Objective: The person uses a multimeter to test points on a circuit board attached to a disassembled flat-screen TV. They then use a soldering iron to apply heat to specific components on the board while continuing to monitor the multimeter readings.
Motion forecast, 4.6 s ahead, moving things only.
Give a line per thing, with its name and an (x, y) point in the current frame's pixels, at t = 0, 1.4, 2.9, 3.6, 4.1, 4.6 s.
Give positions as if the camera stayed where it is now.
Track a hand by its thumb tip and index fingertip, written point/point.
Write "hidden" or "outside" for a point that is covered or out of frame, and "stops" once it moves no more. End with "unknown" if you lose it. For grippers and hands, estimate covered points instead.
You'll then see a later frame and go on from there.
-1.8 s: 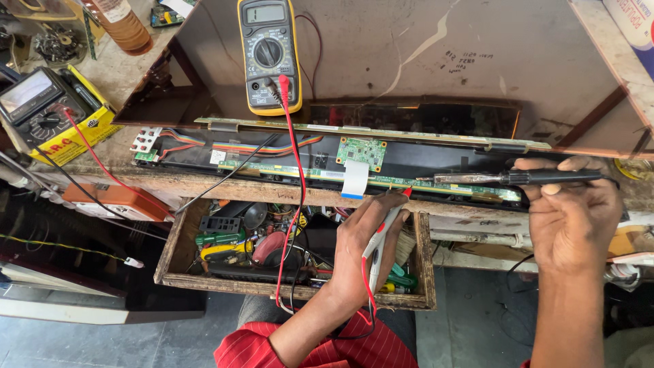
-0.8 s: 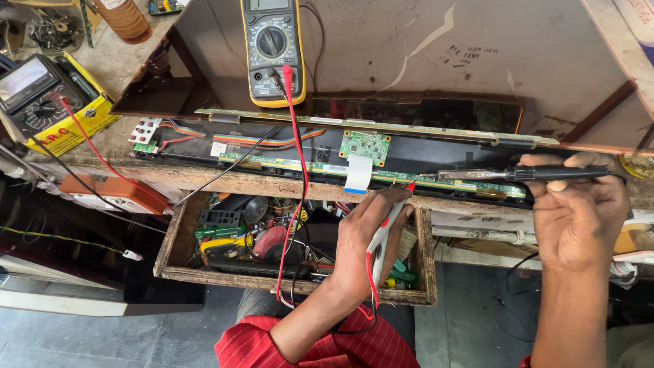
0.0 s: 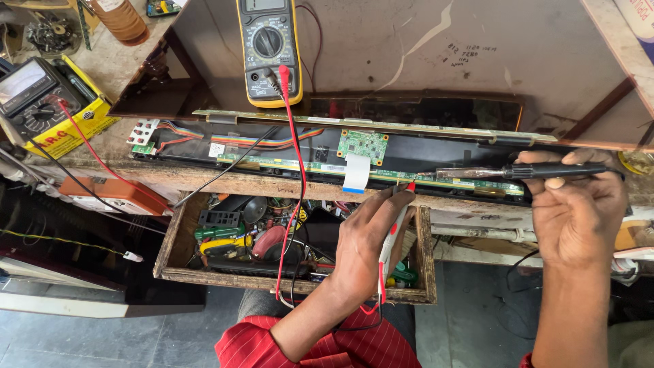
grey test probe with red tip and red lead: (394, 227) (389, 214) (380, 203) (381, 204) (380, 203) (375, 193)
grey test probe with black lead: (386, 256) (379, 253) (373, 238) (372, 237) (372, 236) (364, 228)
left hand: (404, 219)/(408, 193) (405, 201)/(407, 185) (402, 194)/(403, 180) (401, 196)/(402, 181) (401, 195)/(402, 180) (395, 191)/(400, 180)
right hand: (554, 178)/(564, 173) (551, 180)/(564, 173) (548, 175)/(560, 166) (547, 174)/(559, 165) (547, 172)/(557, 163) (544, 169)/(558, 163)

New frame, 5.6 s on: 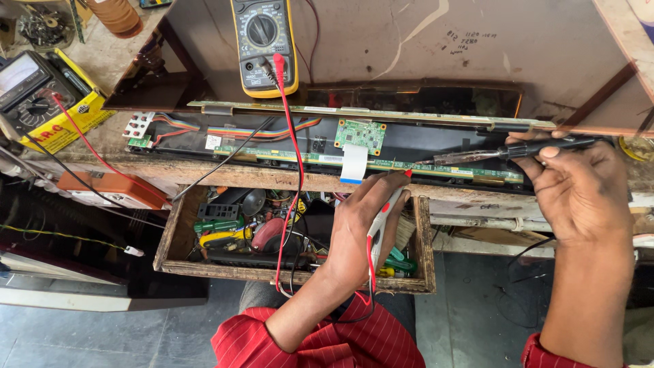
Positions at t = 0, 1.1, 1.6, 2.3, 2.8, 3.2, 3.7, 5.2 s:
grey test probe with red tip and red lead: (386, 206) (388, 208) (380, 196) (375, 192) (374, 191) (375, 189) (367, 177) (365, 174)
grey test probe with black lead: (377, 241) (379, 243) (371, 231) (365, 228) (364, 228) (366, 224) (354, 210) (351, 205)
left hand: (401, 195)/(404, 175) (403, 197)/(406, 176) (400, 187)/(401, 173) (398, 185)/(399, 172) (399, 185)/(400, 173) (399, 183)/(400, 174) (396, 176)/(396, 168) (391, 174)/(393, 166)

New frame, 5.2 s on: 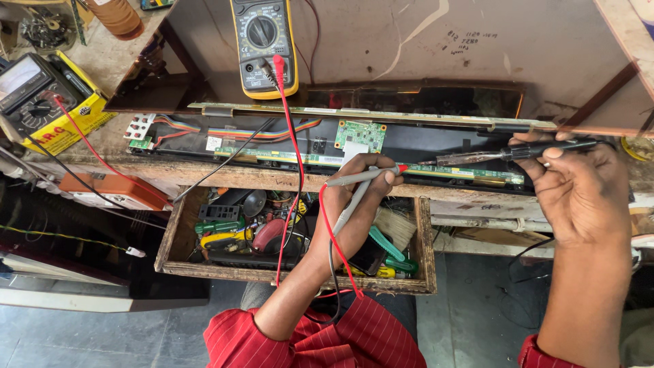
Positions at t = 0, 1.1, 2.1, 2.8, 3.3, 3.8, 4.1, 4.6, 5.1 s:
black-handled soldering iron: (513, 153) (543, 186) hidden hidden hidden hidden hidden hidden hidden
grey test probe with red tip and red lead: (364, 176) (356, 243) (382, 257) (375, 246) (381, 253) (412, 279) (490, 271) (485, 211) (481, 215)
grey test probe with black lead: (350, 206) (336, 260) hidden (353, 259) (363, 275) (396, 284) (389, 269) (391, 227) (395, 221)
left hand: (390, 176)/(392, 168) (378, 238)/(380, 217) (375, 268)/(381, 249) (389, 249)/(391, 229) (407, 250)/(408, 227) (417, 266)/(437, 216) (417, 240)/(428, 196) (415, 201)/(418, 181) (416, 195)/(421, 175)
right hand: (550, 159)/(560, 152) (579, 196)/(586, 183) outside unknown

